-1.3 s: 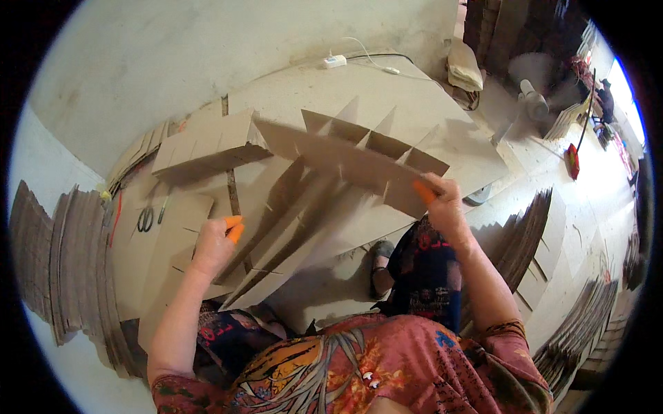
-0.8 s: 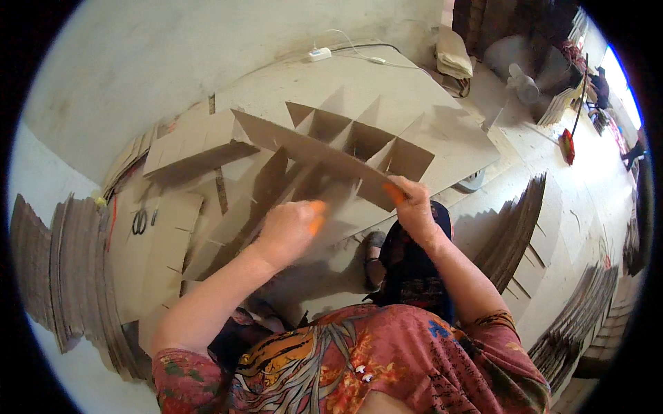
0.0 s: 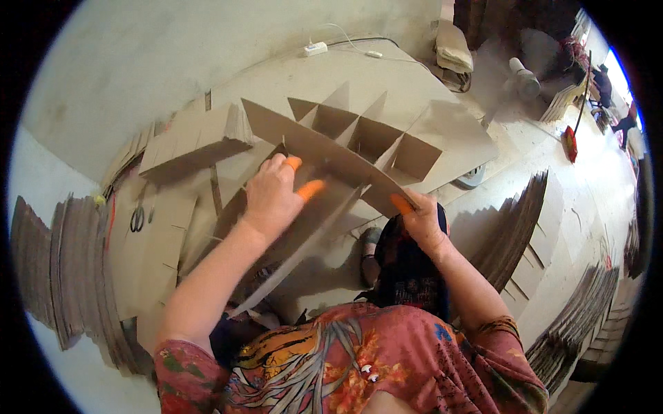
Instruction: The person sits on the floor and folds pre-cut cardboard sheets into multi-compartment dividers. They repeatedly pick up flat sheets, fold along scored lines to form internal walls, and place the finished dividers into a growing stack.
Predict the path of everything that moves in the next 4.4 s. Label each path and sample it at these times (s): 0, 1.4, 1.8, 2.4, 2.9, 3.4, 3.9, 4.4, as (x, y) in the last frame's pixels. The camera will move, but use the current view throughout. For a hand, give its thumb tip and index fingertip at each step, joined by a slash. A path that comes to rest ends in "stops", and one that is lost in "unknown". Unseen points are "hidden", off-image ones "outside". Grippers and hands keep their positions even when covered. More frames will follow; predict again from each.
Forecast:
cardboard divider grid: (331, 181) (296, 182) (297, 165) (254, 185) (254, 185) (254, 185) (273, 182) (277, 179)
short slotted cardboard strip: (329, 158) (314, 174) (318, 149) (301, 151) (280, 154) stops
short slotted cardboard strip: (189, 138) (189, 138) (181, 144) (219, 139) (256, 167) (275, 182) (278, 182) (269, 183)
left hand: (316, 189)/(301, 172) (238, 155)/(225, 155) (215, 144)/(211, 138) (252, 170)/(252, 148) (205, 149)/(206, 143) (216, 168)/(212, 164) (235, 195)/(239, 179) (232, 190)/(231, 180)
right hand: (394, 202)/(393, 188) (385, 193)/(359, 169) (386, 164)/(366, 142) (316, 146)/(307, 137) (354, 183)/(350, 177) (354, 208)/(354, 191) (368, 209)/(333, 179) (362, 212)/(327, 179)

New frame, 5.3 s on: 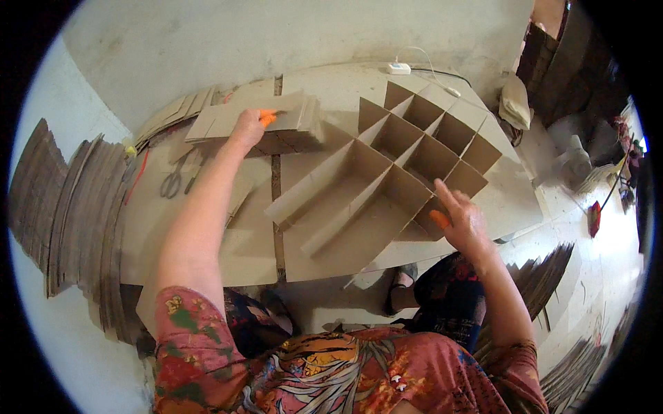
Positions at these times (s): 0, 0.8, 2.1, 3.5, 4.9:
short slotted cardboard strip: (423, 150) (420, 145) (420, 145) (420, 145) (413, 141)
short slotted cardboard strip: (392, 181) hidden (388, 167) (388, 167) (380, 169)
short slotted cardboard strip: (243, 119) (357, 184) (340, 193) (334, 186) (330, 201)
left hand: (276, 118)/(277, 112) (288, 135)/(288, 126) (364, 260)/(362, 252) (321, 220)/(320, 210) (303, 233)/(310, 219)
right hand: (445, 208)/(442, 177) (447, 236)/(443, 232) (432, 237)/(428, 229) (423, 230)/(403, 191) (415, 200)/(432, 179)

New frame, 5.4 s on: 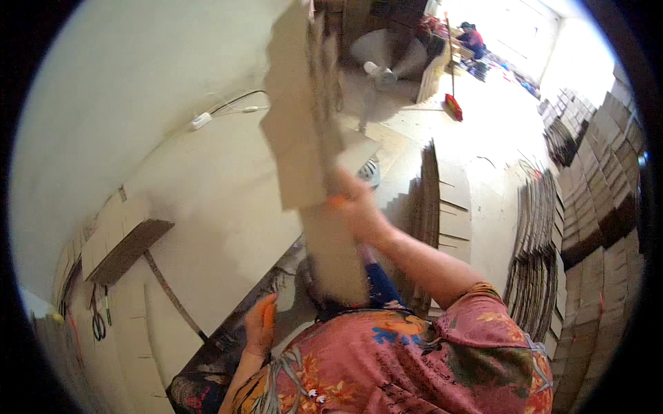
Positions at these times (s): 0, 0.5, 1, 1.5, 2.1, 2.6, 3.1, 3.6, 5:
cardboard divider grid: (309, 145) (477, 164) (482, 239) (482, 239) hidden hidden hidden hidden hidden
short slotted cardboard strip: (114, 233) (114, 233) (114, 233) (126, 213) (149, 197) (241, 231) (218, 248) (185, 222) (195, 257)
long slotted cardboard strip: (142, 358) (142, 358) (142, 358) (142, 358) (142, 358) (142, 358) (141, 354) (218, 328) (232, 335)
long slotted cardboard strip: hidden hidden hidden hidden hidden hidden hidden (144, 340) (161, 358)
left hand: (275, 309)/(273, 299) (292, 324)/(292, 318) (269, 292)/(268, 284) (155, 212)/(145, 201) (160, 191)/(158, 190) (258, 282)/(245, 262) (144, 318)/(141, 322) (221, 284)/(219, 273) (147, 303)/(148, 305)
right hand: (337, 202)/(327, 172) (463, 234)/(470, 214) (473, 267)/(482, 253) (456, 244)/(467, 224) (433, 220)/(442, 200) (306, 232)/(298, 234) (301, 251)/(297, 250) (271, 228)/(272, 228) (261, 247)/(236, 237)

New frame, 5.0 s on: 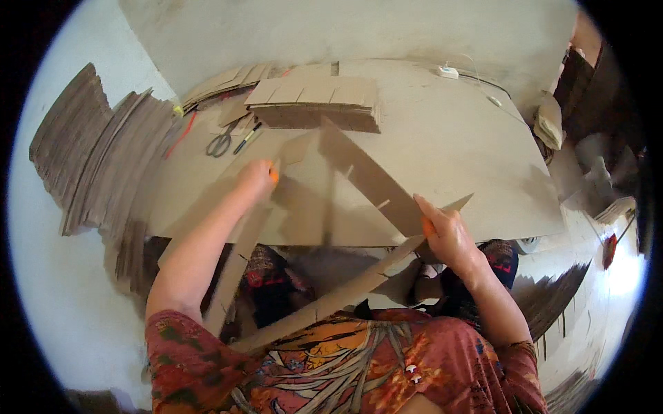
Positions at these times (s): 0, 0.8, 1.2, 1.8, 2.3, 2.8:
short slotted cardboard strip: (375, 184) (406, 193) (392, 189) (414, 176) (415, 192) (451, 162)
long slotted cardboard strip: (352, 285) (373, 288) (364, 284) (391, 278) (395, 286) (411, 240)
long slotted cardboard strip: (247, 233) (351, 260) (340, 264) (367, 249) (372, 253) (398, 225)
long slotted cardboard strip: hidden (232, 207) (224, 214) (304, 238) (333, 240) (377, 204)
left hand: (272, 175)/(271, 176) (288, 187)/(271, 171) (253, 182)/(245, 185) (339, 176)/(333, 179) (362, 187)/(359, 190) (348, 135)/(339, 119)
right hand: (428, 223)/(416, 195) (441, 222)/(428, 184) (436, 222)/(425, 189) (446, 217)/(435, 180) (448, 226)/(437, 190) (478, 178)/(468, 156)

